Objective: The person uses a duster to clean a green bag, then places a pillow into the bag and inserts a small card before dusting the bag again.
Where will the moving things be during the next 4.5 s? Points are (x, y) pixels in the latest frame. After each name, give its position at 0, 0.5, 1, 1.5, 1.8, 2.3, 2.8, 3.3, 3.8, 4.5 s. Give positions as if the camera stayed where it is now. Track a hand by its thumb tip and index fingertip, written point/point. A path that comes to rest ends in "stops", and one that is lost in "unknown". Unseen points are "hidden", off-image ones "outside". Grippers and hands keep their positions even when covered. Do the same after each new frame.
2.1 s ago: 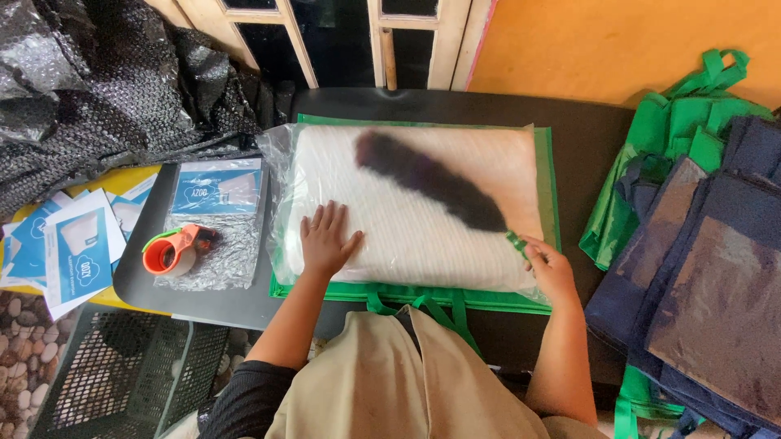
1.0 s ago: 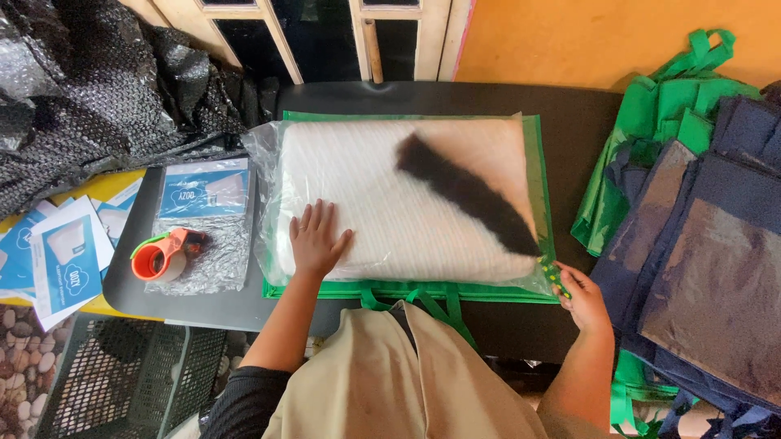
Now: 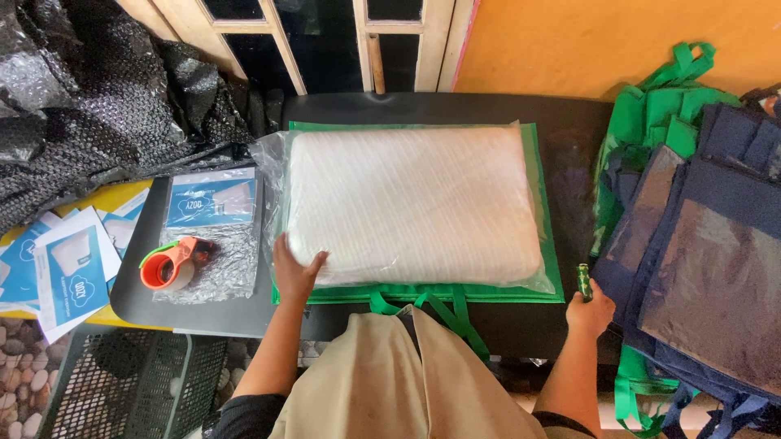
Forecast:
black feather duster: (574, 213) (560, 216) (560, 216) (560, 216) (560, 216) (575, 143) (400, 155) (386, 166) (388, 171) (426, 177)
white plastic-wrapped pillow: (412, 205) (412, 213) (419, 232) (400, 188) (399, 209) stops
left hand: (328, 255)/(287, 234) (308, 280)/(289, 258) (226, 273)/(223, 226) (284, 231)/(272, 240) (276, 255)/(266, 261) (279, 246)/(251, 231) (311, 247)/(283, 228) stops
right hand: (578, 287)/(594, 277) (539, 265)/(545, 273) (587, 272)/(620, 231) (503, 241)/(518, 245) (552, 263)/(566, 264) (562, 236)/(572, 217) (441, 216)/(440, 203) (432, 229)/(433, 217) (436, 234)/(436, 222) (484, 255)/(482, 240)

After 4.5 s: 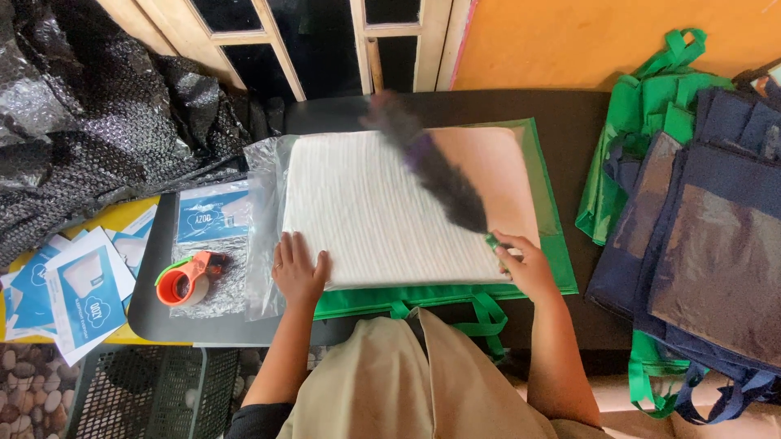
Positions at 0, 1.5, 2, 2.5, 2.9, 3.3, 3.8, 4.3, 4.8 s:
black feather duster: (439, 177) (534, 207) (496, 233) (470, 261) (668, 203) (709, 233) stops
white plastic-wrapped pillow: (408, 207) (408, 207) (408, 207) (408, 207) (408, 207) (413, 206) (446, 263) (413, 219) (413, 221)
left hand: (324, 254)/(296, 233) (324, 253)/(298, 233) (321, 252)/(296, 232) (322, 253)/(297, 233) (295, 254)/(272, 240) (288, 260)/(291, 267) (220, 299)/(240, 262) (313, 259)/(287, 258) (313, 258)/(293, 261)
right hand: (498, 250)/(496, 235) (582, 278)/(581, 268) (576, 289)/(571, 276) (560, 299)/(553, 283) (643, 275)/(662, 267) (525, 263)/(537, 255) (665, 279)/(641, 241) (523, 245)/(538, 241) (525, 248)/(535, 253)

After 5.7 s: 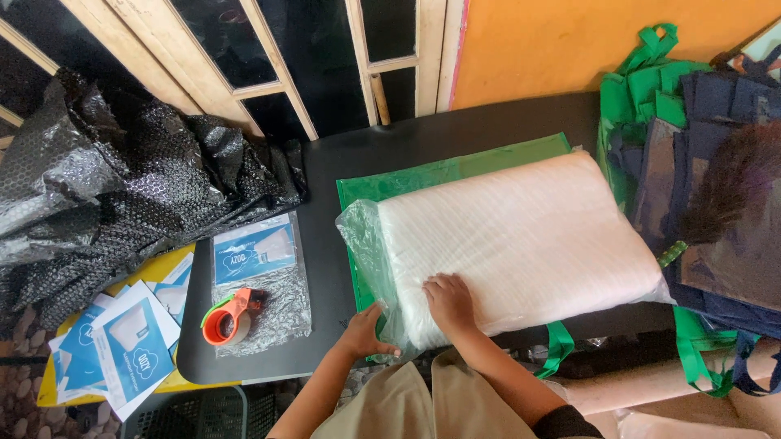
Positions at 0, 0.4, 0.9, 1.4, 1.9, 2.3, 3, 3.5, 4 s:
white plastic-wrapped pillow: (512, 250) (532, 269) (628, 344) (660, 359) (650, 320) (662, 320) (548, 305) (671, 347) (594, 368)
green tote bag with clear window: (439, 179) (439, 179) (439, 179) (439, 179) (439, 179) (474, 220) (500, 148) (460, 206) (463, 218)
left hand: (399, 354)/(384, 304) (401, 356)/(399, 307) (457, 355)/(490, 316) (469, 329)/(488, 299) (475, 313)/(488, 286) (447, 268)/(448, 267) (434, 214)/(438, 236) (472, 195)/(462, 208) (474, 249)/(472, 225)
right hand: (426, 288)/(424, 286) (511, 304)/(505, 300) outside/(735, 437) outside (579, 313)/(615, 292) (647, 316)/(644, 298) (733, 344)/(681, 334) outside/(762, 324) (666, 370)/(677, 336)

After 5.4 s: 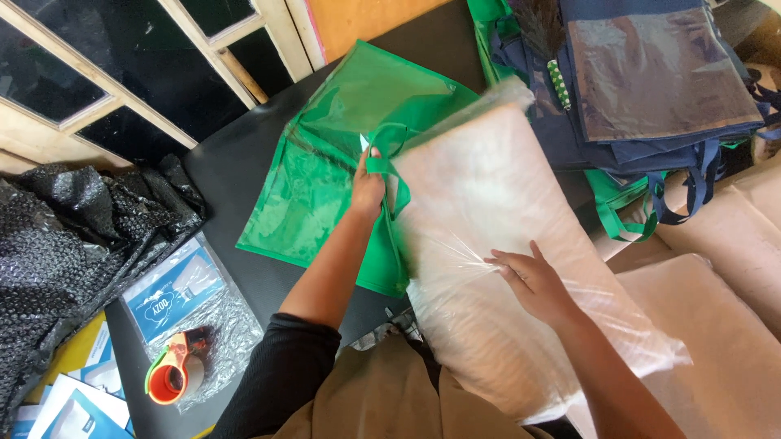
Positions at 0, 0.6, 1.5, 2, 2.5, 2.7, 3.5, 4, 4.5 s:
white plastic-wrapped pillow: (512, 256) (510, 227) (481, 199) (454, 180) (447, 191) (439, 185) (347, 165) stops
green tote bag with clear window: (348, 165) (346, 173) (340, 154) (333, 128) (341, 128) (338, 124) (310, 145) (307, 144) (316, 151)
left hand: (372, 151)/(372, 143) (368, 252)/(371, 216) (371, 285)/(365, 282) (327, 256)/(321, 252) (325, 260)/(309, 261) (322, 254)/(305, 251) (275, 289)/(264, 285) (257, 287)/(249, 286) (263, 294)/(251, 292)
right hand: (501, 266)/(493, 267) (539, 196)/(526, 197) (388, 279)/(370, 264) (336, 240)/(335, 216) (479, 242)/(515, 238) (444, 266)/(449, 279) (380, 295)/(378, 298) (449, 132)/(446, 116) (454, 142)/(458, 138)

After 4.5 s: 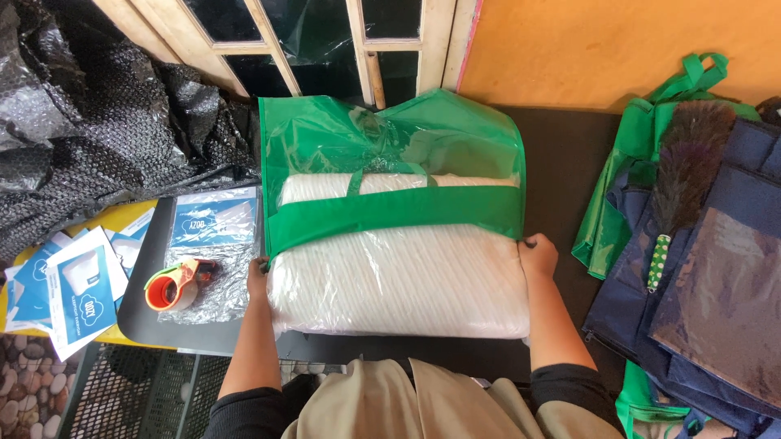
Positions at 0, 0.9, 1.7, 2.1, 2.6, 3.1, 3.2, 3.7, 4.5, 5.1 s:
white plastic-wrapped pillow: (400, 254) (400, 254) (400, 254) (396, 254) (410, 210) (411, 209) (411, 209) (411, 209) (419, 200) (416, 196)
green tote bag with clear window: (393, 177) (406, 235) (402, 268) (406, 251) (411, 219) (412, 222) (409, 224) (411, 225) (417, 220) (422, 215)
left hand: (275, 265)/(267, 256) (263, 329)/(259, 333) (270, 379)/(257, 358) (276, 329)/(265, 298) (287, 273)/(275, 270) (273, 290)/(269, 304) (285, 291)/(298, 300) (357, 311)/(358, 327) (333, 266)/(330, 286) (187, 305)/(176, 293)
right hand: (521, 242)/(527, 241) (546, 359)/(552, 365) (540, 407)/(539, 378) (523, 349)/(544, 336) (517, 302)/(539, 307) (454, 303)/(466, 289) (449, 303)/(454, 292) (446, 327)/(454, 329) (525, 271)/(519, 270) (413, 280)/(412, 272)

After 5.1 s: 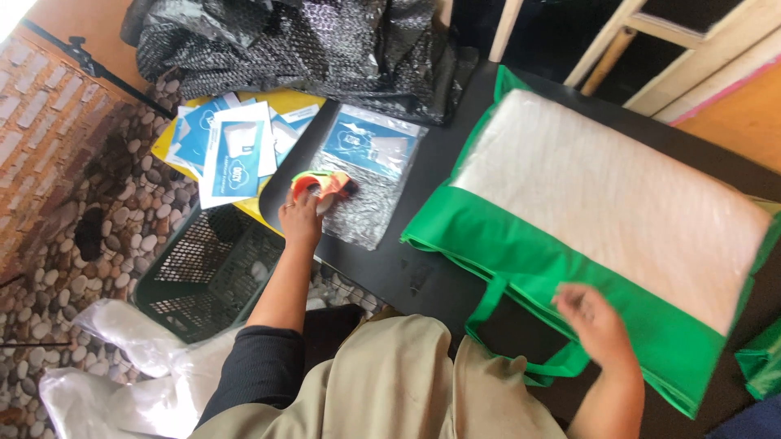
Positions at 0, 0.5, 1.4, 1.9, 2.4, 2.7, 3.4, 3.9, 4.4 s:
green tote bag with clear window: (586, 244) (586, 244) (586, 244) (586, 244) (586, 244) (586, 244) (586, 244) (568, 237) (617, 258)
orange tape dispenser: (320, 189) (264, 156) stops
small blue and white card: (371, 143) (371, 143) (371, 143) (368, 142) (356, 168) (324, 215) (489, 262) outside (563, 372)
left hand: (321, 215)/(317, 200) (266, 172)/(265, 168) (328, 204)/(324, 202) (360, 183)/(372, 157) (349, 199)/(356, 194) (312, 240)/(324, 233) (472, 311)/(495, 301) (478, 302)/(478, 311) (535, 316)/(540, 301)
right hand: (561, 306)/(560, 296) (541, 259)/(554, 252) (539, 259)/(553, 253) (541, 263)/(553, 256) (538, 262)/(551, 256) (538, 261)/(551, 256) (470, 303)/(477, 277) outside (563, 385)/(560, 375)

